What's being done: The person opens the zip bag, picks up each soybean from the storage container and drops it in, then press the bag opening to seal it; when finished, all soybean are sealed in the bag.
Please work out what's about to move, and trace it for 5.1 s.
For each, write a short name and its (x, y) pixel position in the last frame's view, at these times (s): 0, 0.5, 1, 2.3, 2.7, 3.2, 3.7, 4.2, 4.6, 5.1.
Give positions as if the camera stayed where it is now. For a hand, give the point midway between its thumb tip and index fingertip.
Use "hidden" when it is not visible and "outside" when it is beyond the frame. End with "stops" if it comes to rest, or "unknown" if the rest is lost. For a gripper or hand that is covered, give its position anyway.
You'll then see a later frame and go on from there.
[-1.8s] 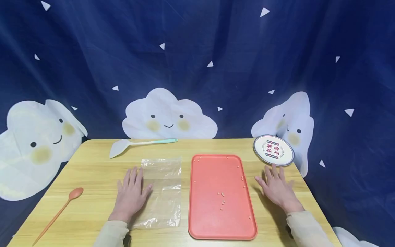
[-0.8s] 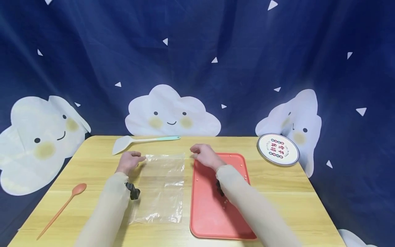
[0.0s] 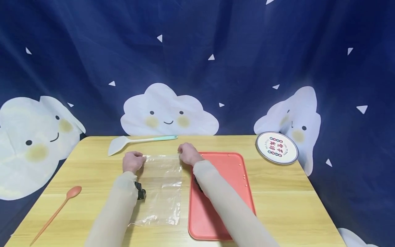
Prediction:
clear plastic zip bag: (159, 189) (158, 189) (157, 188) (179, 196) (186, 198) (183, 202) (185, 205) (186, 206) (187, 206) (188, 203)
left hand: (141, 157) (140, 155) (133, 152) (162, 164) (161, 164) (164, 164) (185, 171) (186, 171) (184, 174) (183, 175)
right hand: (177, 154) (177, 155) (178, 155) (193, 166) (194, 165) (193, 167) (191, 173) (195, 172) (194, 171) (192, 173)

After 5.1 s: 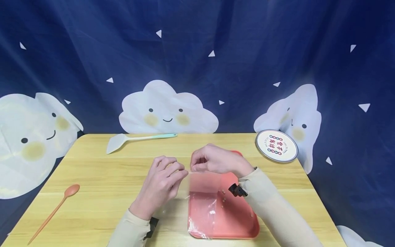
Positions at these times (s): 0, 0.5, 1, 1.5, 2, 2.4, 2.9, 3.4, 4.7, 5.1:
clear plastic zip bag: (188, 202) (191, 197) (192, 190) (193, 185) (185, 187) (182, 188) (182, 188) (173, 190) (158, 182) (160, 181)
left hand: (183, 174) (183, 177) (188, 190) (191, 195) (182, 179) (160, 172) (158, 175) (150, 171) (132, 172) (136, 171)
right hand: (192, 172) (195, 160) (195, 154) (195, 147) (190, 153) (187, 156) (186, 156) (187, 151) (223, 194) (224, 193)

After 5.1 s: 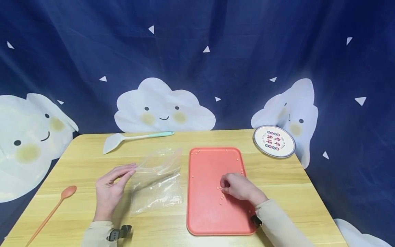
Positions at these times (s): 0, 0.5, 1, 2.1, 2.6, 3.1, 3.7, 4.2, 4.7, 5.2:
small yellow soybean: (222, 189) (221, 181) (197, 161) (165, 159) hidden hidden hidden hidden hidden hidden
small yellow soybean: (220, 188) (220, 188) (220, 188) (220, 188) (220, 188) (220, 188) (220, 187) (220, 187) (219, 178) (199, 159)
left hand: (132, 171) (131, 172) (134, 171) (137, 171) (138, 171) (137, 171) (138, 172) (137, 171) (138, 172) (141, 172)
right hand: (222, 190) (220, 183) (195, 162) (162, 158) (182, 158) (215, 176) (218, 189) (220, 189) (219, 179) (196, 160)

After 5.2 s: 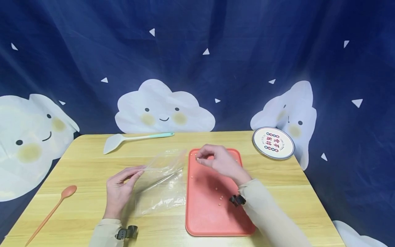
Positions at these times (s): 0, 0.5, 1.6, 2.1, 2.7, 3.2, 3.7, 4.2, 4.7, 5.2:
small yellow soybean: (197, 159) (171, 154) hidden hidden hidden hidden hidden hidden hidden hidden
small yellow soybean: (217, 189) (217, 189) (217, 189) (217, 189) (217, 189) (215, 188) (209, 177) (190, 161) (168, 156) (165, 161)
right hand: (195, 161) (169, 155) (187, 157) (211, 178) (214, 190) (216, 190) (207, 179) (188, 162) (165, 157) (162, 161)

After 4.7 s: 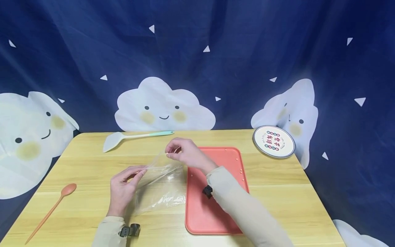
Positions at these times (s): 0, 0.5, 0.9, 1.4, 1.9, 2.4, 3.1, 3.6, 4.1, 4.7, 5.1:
small yellow soybean: (222, 196) (222, 196) (222, 196) (222, 196) (222, 196) (221, 195) (213, 176) (188, 157) (171, 154) (169, 160) hidden
right hand: (165, 155) (162, 159) (180, 157) (210, 181) (218, 197) (221, 197) (212, 179) (186, 157) (169, 155) (166, 160) (178, 159)

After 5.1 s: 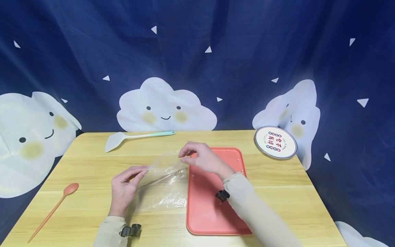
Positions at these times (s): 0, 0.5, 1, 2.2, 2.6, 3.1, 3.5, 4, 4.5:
small yellow soybean: (222, 198) (222, 198) (222, 198) (219, 185) (205, 166) (180, 155) (169, 155) hidden hidden
right hand: (179, 159) (209, 180) (219, 197) (218, 188) (203, 169) (177, 156) (167, 157) (175, 155) (195, 164)

